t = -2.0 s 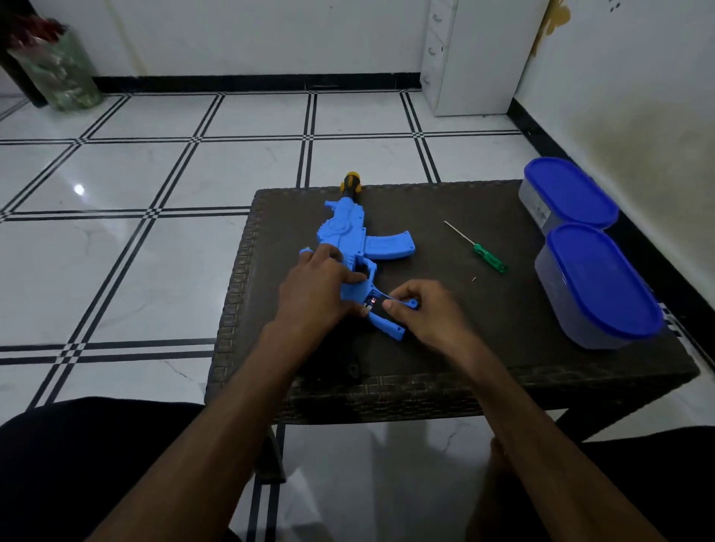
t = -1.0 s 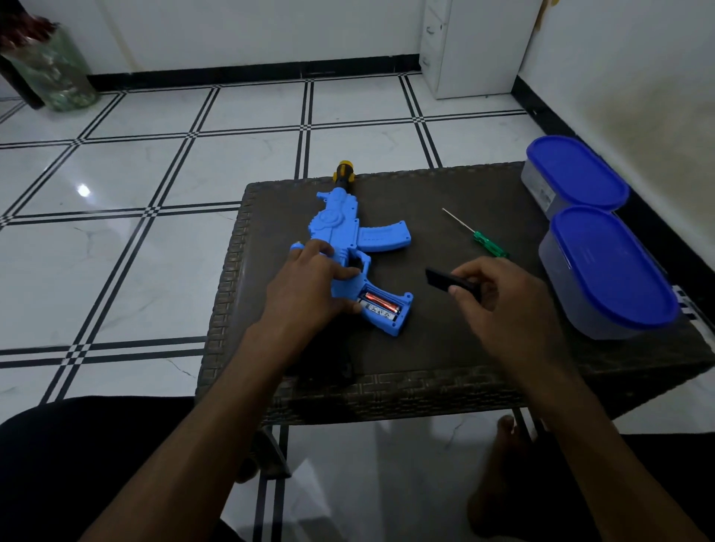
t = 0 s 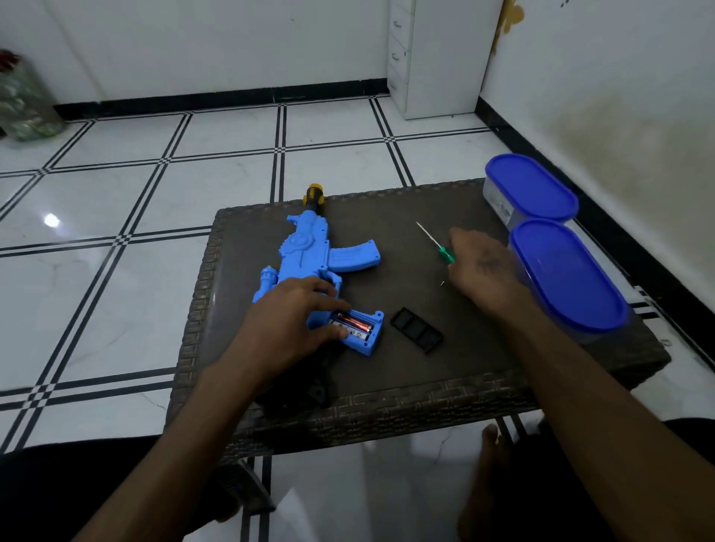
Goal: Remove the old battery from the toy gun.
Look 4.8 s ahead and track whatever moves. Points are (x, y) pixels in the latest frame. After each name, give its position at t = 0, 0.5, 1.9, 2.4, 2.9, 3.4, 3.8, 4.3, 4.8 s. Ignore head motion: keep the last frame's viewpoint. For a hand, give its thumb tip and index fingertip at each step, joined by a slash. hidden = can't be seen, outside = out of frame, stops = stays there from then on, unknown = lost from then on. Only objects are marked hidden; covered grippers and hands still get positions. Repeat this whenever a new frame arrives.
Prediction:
green-handled screwdriver: (442, 249) (413, 244) (372, 295) (376, 291) (384, 290) (387, 287) (423, 309) stops
right hand: (453, 264)/(452, 246) (437, 224)/(436, 216) (362, 275)/(363, 260) (367, 271)/(368, 254) (378, 269)/(382, 258) (378, 277)/(386, 260) (428, 292)/(445, 284) (441, 290)/(451, 281) (437, 288)/(448, 280)

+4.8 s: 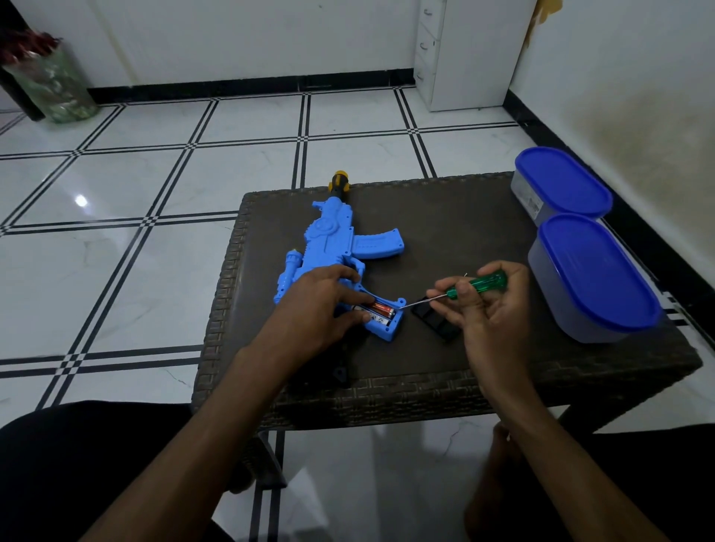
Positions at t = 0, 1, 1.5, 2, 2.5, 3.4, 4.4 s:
green-handled screwdriver: (450, 294) (443, 287) (438, 293) (406, 288) (423, 287) hidden (408, 274)
red battery: (382, 308) (382, 308) (382, 308) (377, 304) (393, 299) (475, 257) (478, 259)
left hand: (367, 312)/(376, 293) (367, 313)/(379, 293) (365, 313)/(356, 272) (367, 313)/(355, 271) (367, 315)/(355, 272) (366, 318)/(356, 273) (363, 318)/(365, 299)
right hand: (463, 277)/(474, 270) (451, 268)/(464, 261) (402, 296)/(419, 277) (386, 314)/(395, 286) (407, 296)/(414, 282) (474, 256)/(488, 241) (394, 264)/(402, 253)

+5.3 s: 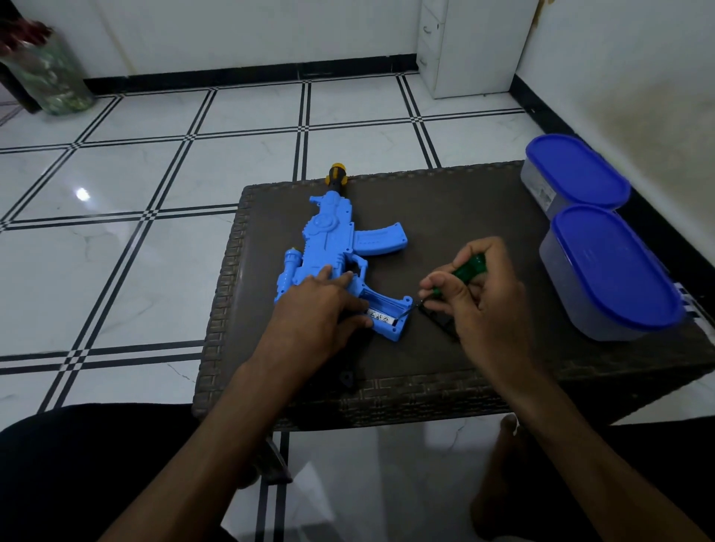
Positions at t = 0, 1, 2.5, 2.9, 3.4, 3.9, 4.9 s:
green-handled screwdriver: (442, 287) (436, 283) (407, 305) (403, 304) (397, 303) (498, 238) (426, 277)
white patterned battery: (381, 317) (381, 317) (381, 317) (376, 315) (371, 308) (467, 247) (462, 255)
left hand: (370, 318)/(373, 302) (370, 317)/(375, 296) (358, 318)/(354, 286) (358, 315)/(355, 287) (359, 315)/(354, 287) (354, 315)/(328, 258) (344, 307)/(306, 255)
right hand: (438, 269)/(453, 266) (423, 263)/(437, 259) (395, 327)/(396, 305) (391, 319)/(388, 301) (372, 311)/(386, 303) (474, 242)/(483, 241) (401, 280)/(417, 276)

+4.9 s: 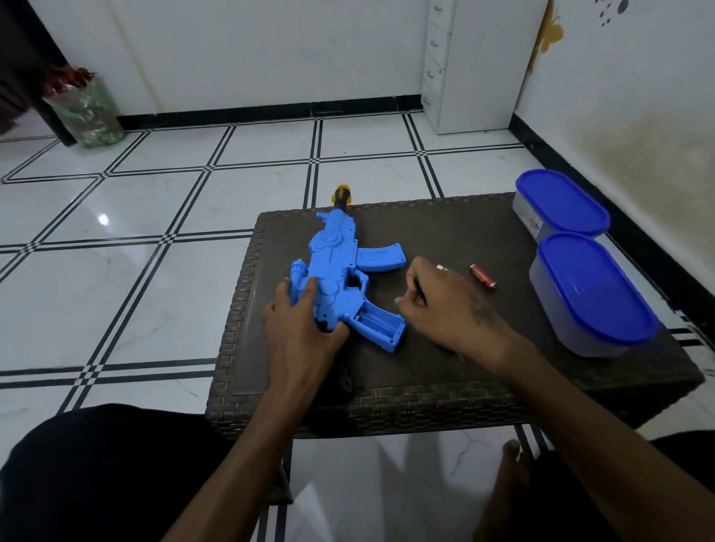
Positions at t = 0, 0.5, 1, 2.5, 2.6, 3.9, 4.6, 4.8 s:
blue toy gun: (334, 268) (340, 224) (342, 219) (321, 239) (322, 239) (321, 240) (330, 269) (330, 270)
green-handled screwdriver: (421, 294) (418, 291) (399, 291) (401, 310) (401, 309) (409, 322) (404, 300) (399, 293)
left hand: (347, 321)/(314, 274) (324, 299)/(315, 238) (328, 299)/(314, 236) (329, 303)/(300, 252) (330, 303)/(301, 253) (329, 303)/(301, 254) (334, 318)/(312, 277) (338, 319)/(328, 290)
right hand: (399, 296)/(413, 293) (392, 293)/(409, 288) (381, 292)/(393, 288) (420, 309)/(436, 310) (419, 308)/(436, 309) (421, 330)/(401, 312) (406, 294)/(410, 286) (402, 286)/(405, 282)

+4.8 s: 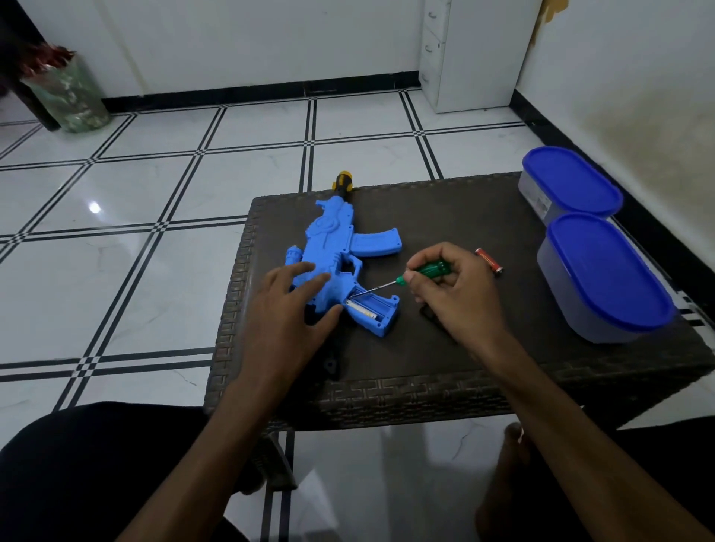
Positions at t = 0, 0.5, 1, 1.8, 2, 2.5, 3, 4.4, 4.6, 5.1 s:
green-handled screwdriver: (402, 280) (396, 274) (377, 274) (371, 258) (372, 258) (373, 256) (382, 248) (472, 261) (468, 261) (523, 285)
white Heybright battery: (363, 311) (363, 311) (363, 311) (363, 311) (363, 311) (363, 311) (363, 311) (464, 286) (461, 285) (465, 292)
left hand: (338, 309)/(327, 278) (346, 313)/(343, 303) (349, 326)/(349, 304) (345, 330)/(347, 305) (346, 332)/(350, 308) (351, 330)/(354, 306) (356, 339)/(357, 314) (365, 321)/(356, 276) (366, 322)/(354, 277) (380, 312)/(358, 274)
right hand: (405, 273)/(409, 268) (400, 265)/(404, 259) (376, 267)/(379, 251) (374, 223)/(371, 237) (375, 224)/(374, 238) (375, 222)/(375, 236) (390, 211)/(389, 228) (459, 284)/(466, 269) (455, 285)/(464, 273) (506, 271)/(506, 244)

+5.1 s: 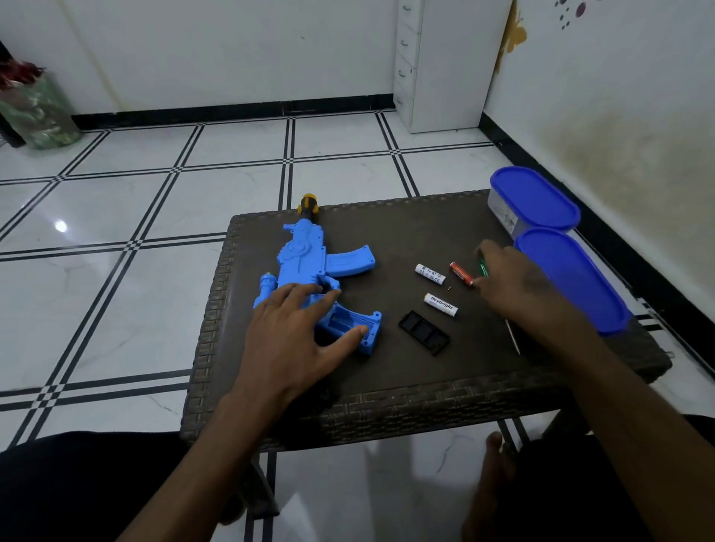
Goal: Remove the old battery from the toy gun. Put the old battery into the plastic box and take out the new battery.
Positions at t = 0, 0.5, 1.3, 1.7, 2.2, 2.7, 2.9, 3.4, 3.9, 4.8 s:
green-handled screwdriver: (495, 296) (509, 322) (500, 312) stops
labelled plastic box with blue lid: (533, 206) (533, 206) (523, 203) (474, 202) (462, 204) (455, 205) (446, 209) (476, 205) (466, 207) (484, 199)
left hand: (360, 326)/(337, 289) (380, 303)/(370, 282) (419, 248)/(420, 239) (423, 219)/(422, 210) (472, 209)/(433, 202) (446, 215)/(425, 200) (422, 208)/(411, 204) (398, 207)/(398, 205) (473, 214)/(442, 209) (492, 221)/(453, 182)
right hand: (479, 283)/(478, 258) (489, 292)/(483, 271) (505, 212)/(539, 192) (464, 199)/(490, 195) (497, 184)/(500, 176) (477, 187)/(461, 161) (471, 218)/(431, 184) (441, 191)/(479, 174) (466, 184)/(497, 181) (484, 189)/(520, 185)

